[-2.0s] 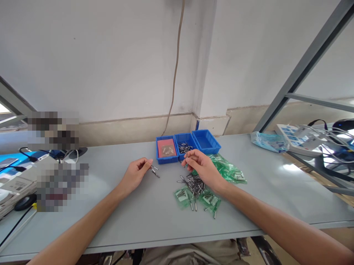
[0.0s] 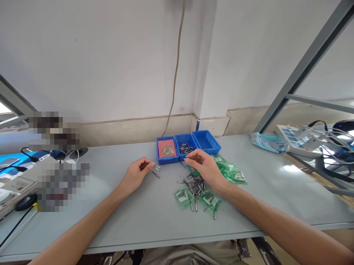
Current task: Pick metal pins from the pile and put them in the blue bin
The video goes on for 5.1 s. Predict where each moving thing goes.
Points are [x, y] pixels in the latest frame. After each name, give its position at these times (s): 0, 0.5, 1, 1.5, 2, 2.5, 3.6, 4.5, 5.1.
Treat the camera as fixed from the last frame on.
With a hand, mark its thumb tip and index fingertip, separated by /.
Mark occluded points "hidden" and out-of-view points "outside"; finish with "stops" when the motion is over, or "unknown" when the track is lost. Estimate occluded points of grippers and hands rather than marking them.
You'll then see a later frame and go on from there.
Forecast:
small bunch of metal pins: [156, 167] [156, 167] [156, 168] [156, 168] [155, 168] [153, 166] [144, 168] [156, 173] [157, 175]
left hand: [155, 163]/[152, 169] [155, 164]/[153, 168] [155, 163]/[152, 169] [155, 162]/[150, 170] [154, 161]/[149, 170] [152, 159]/[147, 169] [150, 157]/[139, 171] [157, 167]/[154, 173] [158, 170]/[155, 175]
right hand: [186, 159]/[189, 160] [185, 159]/[189, 160] [185, 158]/[189, 160] [186, 158]/[190, 161] [186, 158]/[190, 161] [186, 158]/[190, 162] [186, 157]/[189, 164] [189, 152]/[193, 164] [189, 154]/[192, 165]

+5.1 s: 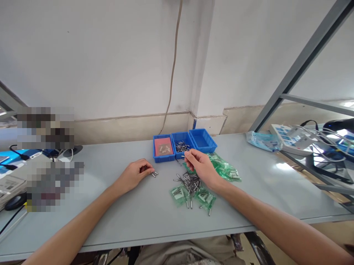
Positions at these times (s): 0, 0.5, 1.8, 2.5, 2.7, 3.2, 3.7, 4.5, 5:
metal pin: hidden hidden hidden hidden hidden hidden hidden [155, 171] [164, 177]

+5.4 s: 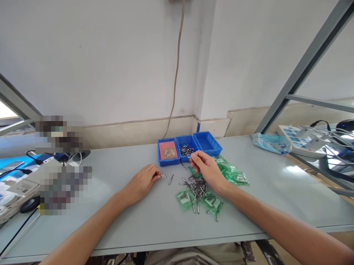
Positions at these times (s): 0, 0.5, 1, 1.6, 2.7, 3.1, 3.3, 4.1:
small bunch of metal pins: [163, 175] [170, 177] [171, 178] [167, 179] [170, 179] [167, 178] [165, 175] [161, 172]
left hand: [159, 175]/[159, 179] [168, 176]/[172, 176] [168, 178]/[175, 179] [165, 176]/[166, 179] [167, 177]/[168, 179] [164, 177]/[164, 179] [161, 174]/[163, 176] [159, 171]/[159, 174]

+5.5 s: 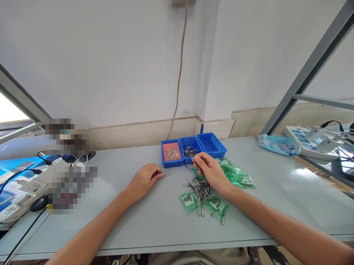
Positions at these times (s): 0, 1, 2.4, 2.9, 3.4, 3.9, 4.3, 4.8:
right hand: [194, 155]/[197, 163] [196, 155]/[197, 163] [195, 156]/[196, 163] [194, 157]/[195, 163] [191, 160]/[193, 160] [194, 156]/[193, 163] [193, 159]/[190, 156] [192, 160]/[191, 161]

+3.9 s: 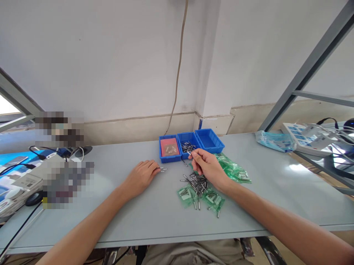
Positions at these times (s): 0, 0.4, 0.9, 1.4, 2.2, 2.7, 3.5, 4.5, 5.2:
right hand: [192, 151]/[191, 159] [191, 154]/[188, 151] [190, 156]/[189, 157] [188, 160]/[190, 159] [191, 155]/[190, 158] [190, 155]/[190, 159] [190, 155]/[190, 159] [192, 153]/[189, 157] [190, 156]/[191, 156]

